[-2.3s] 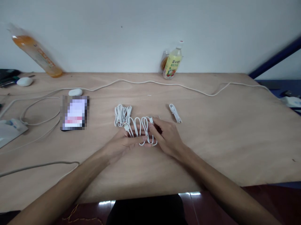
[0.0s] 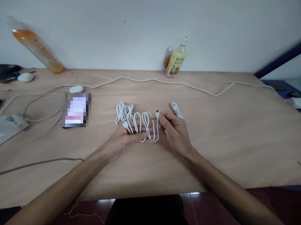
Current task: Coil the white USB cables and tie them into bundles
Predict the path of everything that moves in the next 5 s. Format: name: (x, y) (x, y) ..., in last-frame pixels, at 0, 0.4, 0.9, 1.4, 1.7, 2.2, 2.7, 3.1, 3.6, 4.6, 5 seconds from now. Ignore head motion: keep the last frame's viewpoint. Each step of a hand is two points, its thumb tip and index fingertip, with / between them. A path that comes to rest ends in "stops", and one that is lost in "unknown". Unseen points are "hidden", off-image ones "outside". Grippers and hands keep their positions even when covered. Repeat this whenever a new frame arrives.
white USB cable: (143, 126) (143, 126) (143, 127) (144, 126) (145, 128) (145, 127) (148, 129) (148, 132) (153, 125) (153, 129) (153, 129)
left hand: (154, 134)/(155, 114) (154, 135)/(154, 115) (152, 134)/(153, 116) (152, 134)/(153, 120) (153, 136)/(153, 127) (153, 134)/(154, 122) (156, 137)/(158, 125) (158, 142)/(157, 134) (143, 119)/(152, 122) (150, 125)/(138, 127) (151, 126)/(139, 129)
right hand: (157, 114)/(151, 122) (155, 116)/(150, 122) (155, 116)/(149, 122) (155, 118)/(158, 122) (154, 118)/(161, 124) (155, 117)/(158, 111) (150, 117)/(135, 127) (143, 128)/(136, 130) (152, 116)/(146, 117) (149, 118)/(144, 121) (148, 119)/(143, 121)

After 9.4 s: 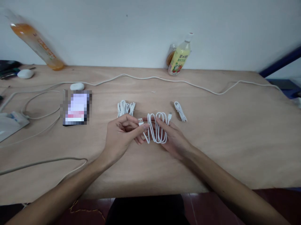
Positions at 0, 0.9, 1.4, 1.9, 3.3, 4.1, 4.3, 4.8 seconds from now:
left hand: (150, 125)/(139, 125) (150, 124)/(146, 121) (147, 121)/(147, 121) (145, 118)/(142, 120) (152, 121)/(164, 123) (150, 119)/(159, 119) (151, 122)/(159, 124) (156, 132)/(162, 122)
right hand: (152, 116)/(145, 119) (154, 115)/(148, 118) (153, 113)/(143, 117) (147, 122)/(141, 117) (143, 130)/(147, 135) (146, 127)/(149, 129) (147, 126)/(151, 129) (150, 121)/(151, 126)

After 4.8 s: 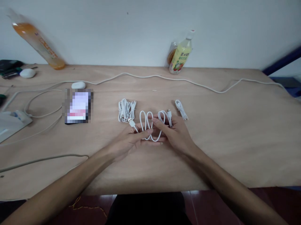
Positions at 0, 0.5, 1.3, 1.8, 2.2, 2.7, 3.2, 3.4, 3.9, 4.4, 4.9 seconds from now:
white USB cable: (151, 126) (149, 121) (147, 118) (145, 118) (145, 118) (146, 117) (146, 118) (146, 118) (147, 119) stops
left hand: (157, 129)/(162, 120) (152, 125)/(158, 119) (151, 121)/(153, 111) (153, 122)/(153, 109) (152, 121)/(153, 110) (151, 122)/(152, 115) (155, 127)/(154, 119) (153, 126)/(152, 119) (154, 128)/(153, 121) stops
right hand: (151, 119)/(152, 124) (154, 116)/(150, 118) (154, 114)/(150, 117) (151, 120)/(149, 116) (153, 117)/(149, 115) (154, 115)/(151, 117) (150, 120)/(149, 119) (150, 120)/(149, 119) (149, 121)/(148, 120) (150, 121)/(152, 122) (150, 117)/(152, 122)

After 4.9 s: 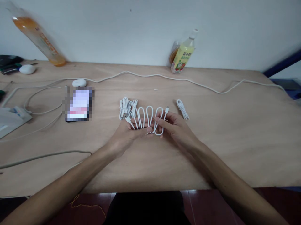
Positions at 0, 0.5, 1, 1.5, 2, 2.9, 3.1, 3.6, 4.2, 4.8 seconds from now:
left hand: (156, 129)/(155, 122) (156, 130)/(156, 123) (151, 118)/(156, 119) (151, 118)/(157, 120) (152, 118)/(157, 120) (156, 125)/(156, 124) (155, 123)/(156, 122) stops
right hand: (152, 116)/(154, 121) (150, 119)/(153, 123) (152, 118)/(155, 121) (153, 117)/(158, 119) (153, 117)/(158, 119) (153, 119)/(155, 118) (153, 118)/(154, 119) (162, 108)/(154, 117) (161, 109)/(150, 115) (159, 112)/(153, 120)

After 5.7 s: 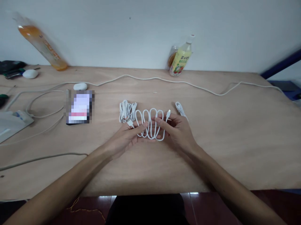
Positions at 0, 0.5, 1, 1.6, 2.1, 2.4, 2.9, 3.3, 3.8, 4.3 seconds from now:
white USB cable: (150, 124) (150, 124) (150, 124) (150, 124) (149, 122) (149, 123) (149, 124) (150, 130) (148, 133) (147, 135)
left hand: (155, 123)/(158, 125) (154, 124)/(157, 125) (154, 125)/(156, 124) (154, 124)/(157, 125) (149, 119)/(156, 119) (149, 119)/(156, 120) (150, 121)/(158, 124) (159, 134)/(163, 127) (165, 147)/(162, 141) (167, 148)/(155, 147)
right hand: (153, 118)/(153, 123) (153, 118)/(155, 123) (153, 118)/(158, 122) (153, 118)/(155, 121) (161, 112)/(157, 121) (158, 112)/(156, 120) (154, 116)/(155, 120) (151, 122)/(155, 127) (146, 130)/(150, 129) (147, 133)/(147, 122)

